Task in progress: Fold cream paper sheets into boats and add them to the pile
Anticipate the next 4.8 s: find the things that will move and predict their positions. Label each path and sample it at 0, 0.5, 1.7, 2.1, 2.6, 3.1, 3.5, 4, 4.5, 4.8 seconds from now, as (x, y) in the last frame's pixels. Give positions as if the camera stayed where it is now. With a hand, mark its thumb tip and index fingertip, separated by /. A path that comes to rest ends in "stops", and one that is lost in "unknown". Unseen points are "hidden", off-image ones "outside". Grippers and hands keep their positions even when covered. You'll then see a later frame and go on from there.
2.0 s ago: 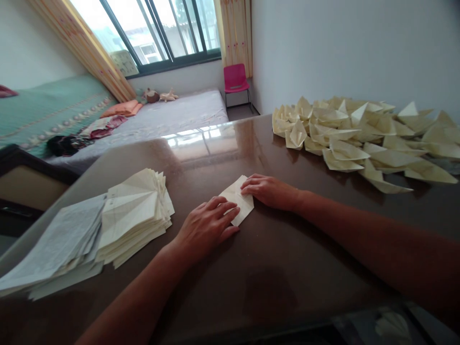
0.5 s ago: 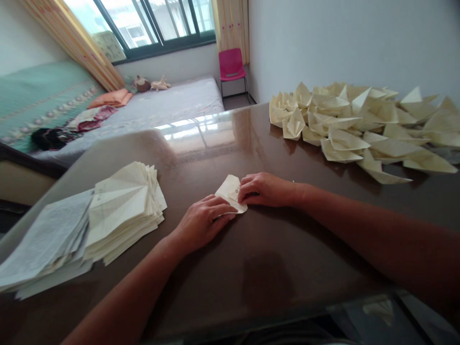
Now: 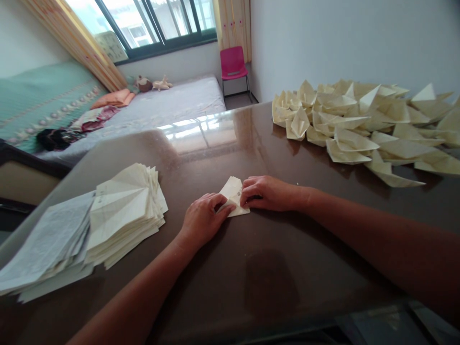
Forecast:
left hand: (231, 206)/(224, 212) (231, 203)/(225, 210) (228, 204)/(225, 198) (233, 215)/(238, 208) (231, 222)/(238, 213) (229, 223)/(241, 218) (228, 227)/(242, 221) (226, 226)/(241, 214) (229, 229)/(245, 216) (230, 229)/(245, 218)
right hand: (247, 206)/(244, 210) (248, 213)/(243, 209) (247, 214)/(249, 217) (246, 214)/(245, 214) (238, 214)/(242, 208) (244, 200)/(245, 196) (240, 197)/(243, 196) (239, 197)/(243, 195) (238, 196)/(243, 194) (240, 192)/(238, 193)

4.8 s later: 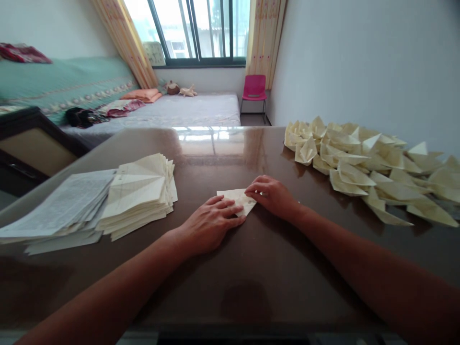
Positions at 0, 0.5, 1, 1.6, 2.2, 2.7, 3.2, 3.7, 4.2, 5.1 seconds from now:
folded cream paper sheet: (239, 200) (238, 201) (248, 207) (243, 215) (241, 208) (239, 207) (241, 210) (242, 209) stops
left hand: (233, 227)/(248, 221) (234, 227)/(248, 222) (236, 218)/(243, 210) (251, 242)/(243, 212) (235, 224)/(231, 226) (233, 218)/(227, 218) (230, 206)/(226, 211) (229, 207)/(227, 206) (235, 216)/(253, 205) (227, 217)/(234, 210)
right hand: (248, 196)/(245, 198) (247, 198)/(239, 188) (255, 211)/(248, 194) (254, 205)/(243, 201) (253, 222)/(245, 210) (252, 208)/(245, 211) (253, 198)/(249, 200) (251, 196)/(251, 200) (252, 193)/(252, 194) (271, 210)/(258, 195)

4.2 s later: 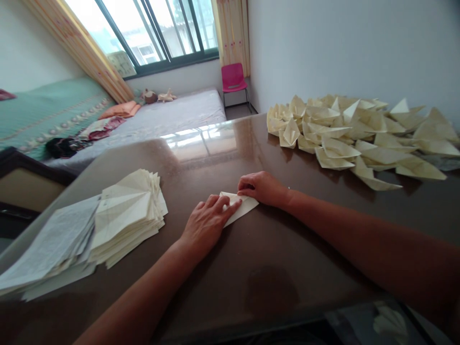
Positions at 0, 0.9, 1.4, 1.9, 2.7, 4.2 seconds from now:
left hand: (227, 216)/(243, 202) (218, 220)/(226, 211) (209, 229)/(210, 233) (225, 214)/(233, 206) (231, 212)/(231, 208) (224, 211)/(222, 212)
right hand: (240, 190)/(241, 191) (262, 203)/(248, 190) (257, 205)/(247, 194) (256, 201)/(252, 199) (244, 198)/(244, 195) (239, 212)/(230, 210)

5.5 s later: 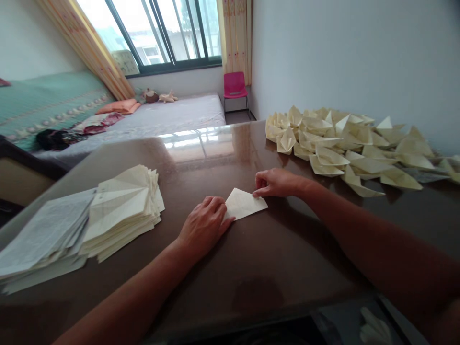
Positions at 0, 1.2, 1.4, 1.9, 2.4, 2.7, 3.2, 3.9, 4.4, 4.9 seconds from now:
folded cream paper sheet: (242, 204) (238, 206) (237, 204) (235, 203) (236, 202) (237, 202) (238, 200) (236, 201) (232, 203) (232, 205)
left hand: (234, 218)/(226, 215) (224, 225)/(231, 216) (225, 222)/(230, 217) (221, 210)/(225, 213) (221, 209)/(224, 205) (221, 210)/(226, 198) (233, 219)/(242, 209) (224, 223)/(228, 217) (228, 214)/(223, 218) (228, 213)/(232, 193)
right hand: (254, 196)/(260, 190) (257, 218)/(249, 202) (255, 216)/(247, 206) (251, 199)/(251, 204) (252, 198)/(250, 198) (253, 196)/(252, 198) (250, 200)/(245, 200) (257, 199)/(260, 202) (247, 204)/(246, 202) (247, 207)/(246, 203)

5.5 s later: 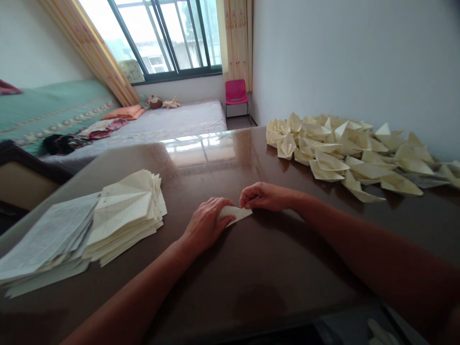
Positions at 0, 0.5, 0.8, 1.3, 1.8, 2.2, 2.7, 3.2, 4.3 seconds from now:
folded cream paper sheet: (236, 214) (232, 213) (229, 210) (226, 209) (231, 193) (229, 191) (227, 190) (227, 192) (226, 204)
left hand: (233, 217)/(233, 209) (231, 214)/(230, 208) (229, 213)/(228, 208) (228, 211)/(226, 208) (217, 200)/(214, 195) (212, 195)/(209, 194) (215, 197)/(214, 198) (216, 197)/(213, 203) (228, 206)/(229, 194)
right hand: (249, 209)/(244, 210) (253, 210)/(244, 214) (246, 215)/(238, 209) (238, 212)/(238, 212) (245, 196)/(248, 202) (244, 195)/(248, 201) (242, 195)/(246, 200) (240, 195)/(247, 198) (233, 204)/(232, 194)

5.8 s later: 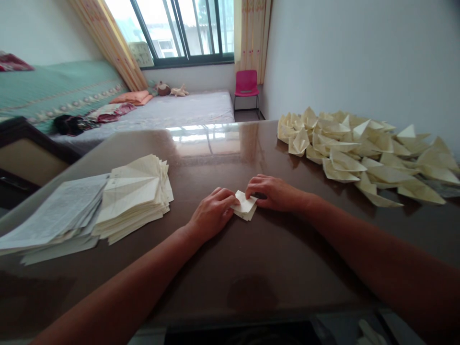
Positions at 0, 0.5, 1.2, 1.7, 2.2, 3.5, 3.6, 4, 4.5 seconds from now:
left hand: (231, 209)/(241, 208) (237, 214)/(244, 209) (235, 215)/(237, 212) (233, 213)/(232, 213) (234, 212)/(239, 211) (235, 206)/(242, 198) (236, 209)/(242, 199) (236, 216)/(238, 202) (236, 210)/(232, 213)
right hand: (255, 201)/(248, 201) (255, 195)/(239, 192) (248, 220)/(234, 199) (260, 221)/(241, 197) (258, 207)/(251, 209) (245, 195)/(241, 193) (246, 196)/(240, 196) (258, 207)/(251, 204) (246, 199)/(254, 196)

